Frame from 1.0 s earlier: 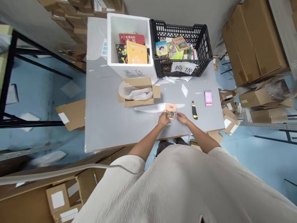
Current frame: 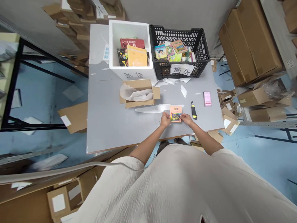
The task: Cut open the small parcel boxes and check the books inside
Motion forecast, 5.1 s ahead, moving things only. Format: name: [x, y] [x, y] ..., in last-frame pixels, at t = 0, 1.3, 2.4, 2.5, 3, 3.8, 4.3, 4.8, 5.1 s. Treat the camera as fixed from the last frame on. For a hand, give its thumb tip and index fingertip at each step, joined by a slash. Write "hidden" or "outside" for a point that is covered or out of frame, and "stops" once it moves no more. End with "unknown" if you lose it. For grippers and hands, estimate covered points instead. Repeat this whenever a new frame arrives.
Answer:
small peach-colored book: [176, 114] [172, 112] [167, 110] [166, 111] [158, 104] [163, 80] [158, 46] stops
left hand: [170, 119]/[168, 115] [168, 110]/[168, 113] [165, 108]/[164, 112] [164, 107]/[163, 111] [159, 111]/[159, 110] [161, 89]/[160, 88] [161, 66]/[158, 66] [152, 79]/[152, 78] [136, 95]/[134, 91]
right hand: [180, 117]/[179, 117] [178, 114]/[178, 113] [175, 113]/[176, 110] [174, 113]/[175, 113] [164, 109]/[168, 108] [169, 87]/[172, 88] [169, 64]/[170, 65] [158, 81]/[159, 82] [156, 97]/[154, 93]

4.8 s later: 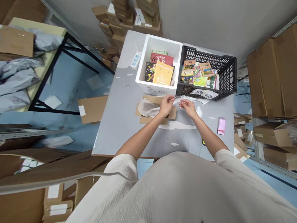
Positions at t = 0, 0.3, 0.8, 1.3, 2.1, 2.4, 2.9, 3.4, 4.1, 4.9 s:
open cardboard box with white foam wrap: [154, 110] [157, 111] [153, 117] [122, 125] [71, 145] [51, 137] hidden hidden hidden hidden
left hand: [174, 99]/[174, 97] [154, 110]/[153, 105] [150, 123]/[148, 121] [123, 133]/[120, 128] [84, 155]/[79, 149] [63, 156]/[42, 146] [64, 166]/[54, 155] [57, 197]/[48, 189] outside outside/[85, 219]
right hand: [179, 102]/[180, 101] [172, 115]/[171, 110] [166, 124]/[165, 116] [142, 129]/[139, 120] [104, 138]/[94, 131] [88, 128]/[86, 113] [83, 138]/[83, 135] [56, 173]/[54, 173] outside [91, 204]/[86, 204]

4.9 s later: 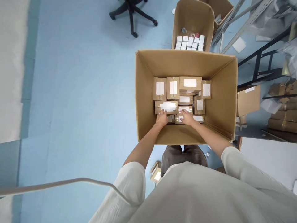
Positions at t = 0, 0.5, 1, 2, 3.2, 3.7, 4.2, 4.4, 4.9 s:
small brown parcel with overlapping white labels: [166, 107] [165, 107] [165, 109] [178, 113] [274, 153] [276, 177] [283, 181] stops
left hand: [167, 118]/[166, 111] [168, 114]/[168, 105] [168, 118]/[168, 108] [174, 120]/[179, 112] [254, 148]/[271, 147] [261, 169]/[272, 171] [264, 170]/[275, 169] [257, 158]/[266, 155] [209, 126]/[215, 117]
right hand: [181, 118]/[179, 112] [175, 115]/[173, 107] [175, 116]/[172, 110] [188, 124]/[186, 114] [255, 166]/[274, 161] [256, 182]/[269, 181] [265, 179]/[273, 177] [266, 168]/[270, 162] [226, 132]/[226, 124]

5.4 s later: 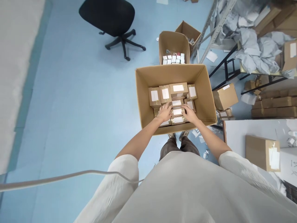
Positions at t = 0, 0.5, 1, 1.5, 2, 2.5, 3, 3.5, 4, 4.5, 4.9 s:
thick brown parcel with two white labels: [179, 89] [179, 89] [179, 89] [176, 88] [175, 90] [176, 88] [178, 93] [178, 107] [199, 95] [231, 115] [237, 132]
left hand: [171, 113]/[172, 106] [172, 111]/[172, 105] [174, 106]/[174, 101] [175, 100]/[174, 94] [176, 102]/[175, 95] [173, 99]/[173, 91] [175, 100]/[174, 88] [172, 113]/[178, 100] [189, 102]/[203, 87] [229, 118]/[247, 111] [238, 133]/[249, 132]
right hand: [181, 111]/[180, 107] [184, 105]/[181, 102] [183, 99]/[182, 93] [179, 95]/[179, 85] [179, 96]/[177, 85] [183, 96]/[179, 84] [185, 101]/[181, 88] [185, 116]/[183, 103] [203, 111]/[209, 94] [236, 131]/[249, 120] [241, 144]/[251, 140]

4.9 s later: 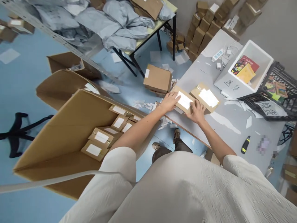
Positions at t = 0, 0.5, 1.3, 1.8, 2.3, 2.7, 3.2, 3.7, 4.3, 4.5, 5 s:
thick brown parcel with two white labels: [183, 100] [188, 98] [192, 96] stops
small taped brown parcel with white label: [119, 110] [119, 110] [119, 110] [119, 110] [118, 108] [119, 108] [114, 132] [107, 138] [118, 126] [138, 121] [171, 110]
left hand: [175, 108]/[181, 96] [169, 106]/[173, 95] [112, 148]/[110, 137] [119, 142]/[116, 135] [124, 132]/[121, 126] [128, 134]/[125, 130] [121, 140]/[115, 133] [113, 148]/[104, 135] [115, 138]/[110, 119] [131, 130]/[131, 111] [171, 122]/[175, 113]
right hand: [185, 113]/[189, 102] [179, 109]/[178, 99] [124, 134]/[120, 127] [128, 122]/[128, 116] [127, 116]/[128, 108] [127, 115]/[128, 108] [130, 130]/[125, 126] [128, 136]/[118, 132] [141, 131]/[131, 120] [156, 128]/[151, 115] [179, 122]/[180, 111]

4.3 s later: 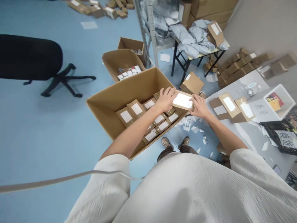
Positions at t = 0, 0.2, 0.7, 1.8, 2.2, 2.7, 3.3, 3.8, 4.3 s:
thick brown parcel with two white labels: [225, 106] [225, 106] [225, 106] [231, 108] [235, 112] [242, 118] stops
small taped brown parcel with white label: [183, 100] [198, 102] [215, 107] [221, 103] [226, 104] [233, 109] [229, 103] [223, 98] [223, 95]
left hand: [173, 109]/[178, 94] [187, 107]/[195, 94] [209, 116]/[213, 111] [213, 111]/[217, 104] [215, 111]/[223, 105] [224, 118]/[229, 111] [221, 106]/[222, 100] [213, 104]/[217, 103] [212, 101]/[217, 100]
right hand: [191, 112]/[188, 101] [203, 114]/[203, 103] [214, 119]/[216, 111] [223, 113]/[226, 112] [225, 116]/[228, 114] [232, 122]/[233, 119] [222, 114]/[221, 111] [215, 111]/[216, 107] [216, 107]/[216, 104]

